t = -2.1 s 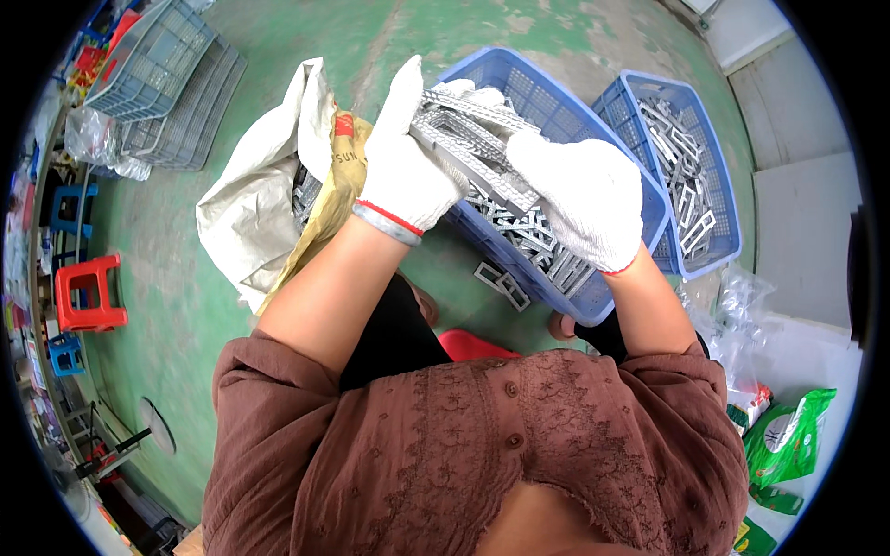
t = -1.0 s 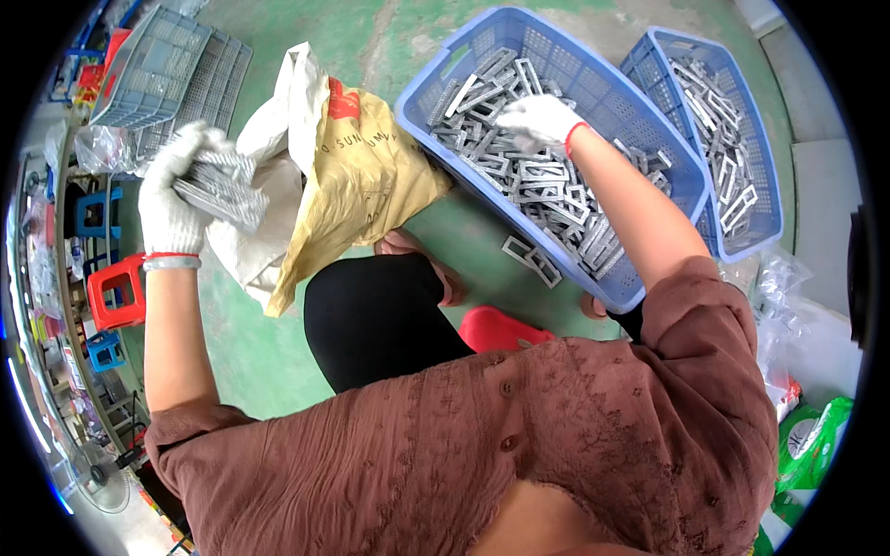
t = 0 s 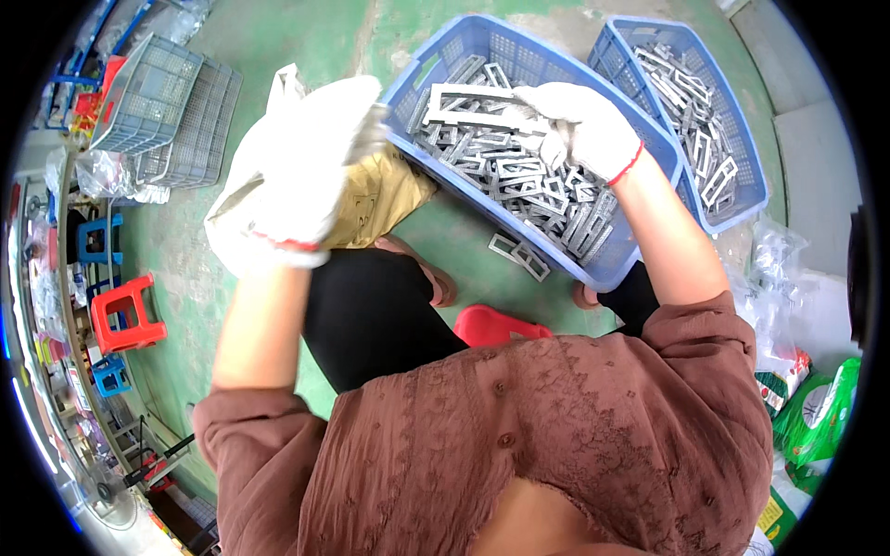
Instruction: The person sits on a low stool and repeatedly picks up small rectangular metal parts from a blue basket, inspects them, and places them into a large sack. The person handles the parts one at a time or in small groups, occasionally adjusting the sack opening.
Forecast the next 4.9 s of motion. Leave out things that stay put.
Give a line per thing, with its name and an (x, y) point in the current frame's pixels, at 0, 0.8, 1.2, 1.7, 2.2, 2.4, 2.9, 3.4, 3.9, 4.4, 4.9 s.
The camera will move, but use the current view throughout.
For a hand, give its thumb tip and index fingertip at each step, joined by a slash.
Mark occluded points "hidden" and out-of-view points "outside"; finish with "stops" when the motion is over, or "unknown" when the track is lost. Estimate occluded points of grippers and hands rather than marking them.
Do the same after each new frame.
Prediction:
rectangular metal frame: (480, 107) (578, 177) (564, 149) (410, 88) (338, 131) (331, 123) (328, 121) (342, 112) (363, 114) (420, 127) (416, 126)
left hand: (358, 92)/(364, 89) (520, 142)/(540, 130) (525, 155)/(494, 82) (319, 71)/(371, 51) (254, 88)/(316, 55) (253, 83)/(295, 50) (252, 86)/(298, 58) (269, 84)/(310, 56) (312, 76)/(339, 68) (378, 69)/(416, 75) (382, 69)/(408, 64)
right hand: (533, 95)/(512, 107) (634, 159)/(604, 143) (598, 181)/(635, 96) (524, 107)/(526, 70) (429, 131)/(436, 138) (435, 115)/(439, 107) (418, 134)/(425, 118) (419, 126)/(438, 128) (450, 100)/(449, 111) (497, 76)/(485, 60) (478, 92)/(464, 64)

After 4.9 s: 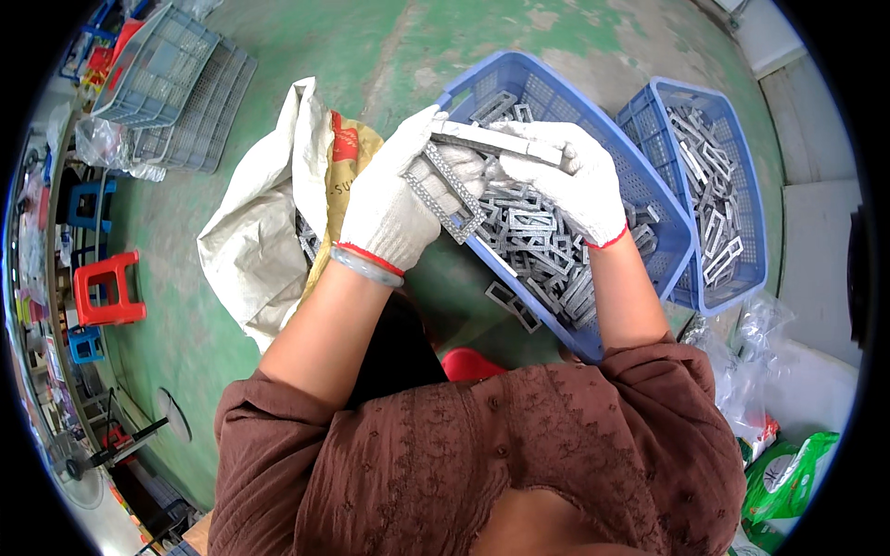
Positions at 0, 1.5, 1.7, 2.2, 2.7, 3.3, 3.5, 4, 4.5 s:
rectangular metal frame: (444, 192) (400, 173) (416, 178) (529, 283) (540, 315) (540, 286) (532, 276) (270, 179) hidden
rectangular metal frame: (498, 143) (407, 165) (425, 171) (541, 275) (551, 311) (554, 278) (541, 268) (276, 171) hidden
rectangular metal frame: hidden hidden hidden (602, 242) (608, 263) (598, 243) (549, 258) (283, 163) hidden
left hand: (417, 118)/(446, 114) (350, 107)/(359, 85) (377, 117)/(393, 99) (507, 206)/(549, 187) (544, 261)/(568, 211) (495, 190)/(561, 197) (510, 192)/(560, 207) (239, 124)/(239, 92) (290, 193)/(291, 148)
right hand: (518, 166)/(510, 129) (487, 152)/(477, 146) (540, 152)/(524, 133) (666, 286)/(652, 184) (686, 278)/(629, 235) (640, 311)/(652, 259) (557, 334)/(557, 301) (641, 277)/(652, 236) (630, 263)/(633, 233)

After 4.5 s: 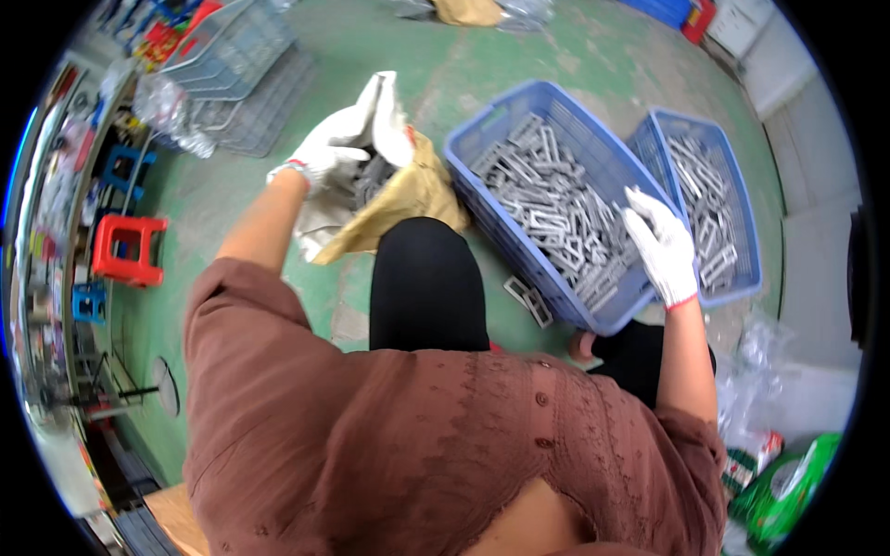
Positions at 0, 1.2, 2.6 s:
left hand: (361, 152)/(367, 121) (493, 156)/(478, 119) (492, 119)/(508, 123)
right hand: (628, 218)/(629, 199) (529, 176)/(538, 164) (546, 175)/(543, 135)

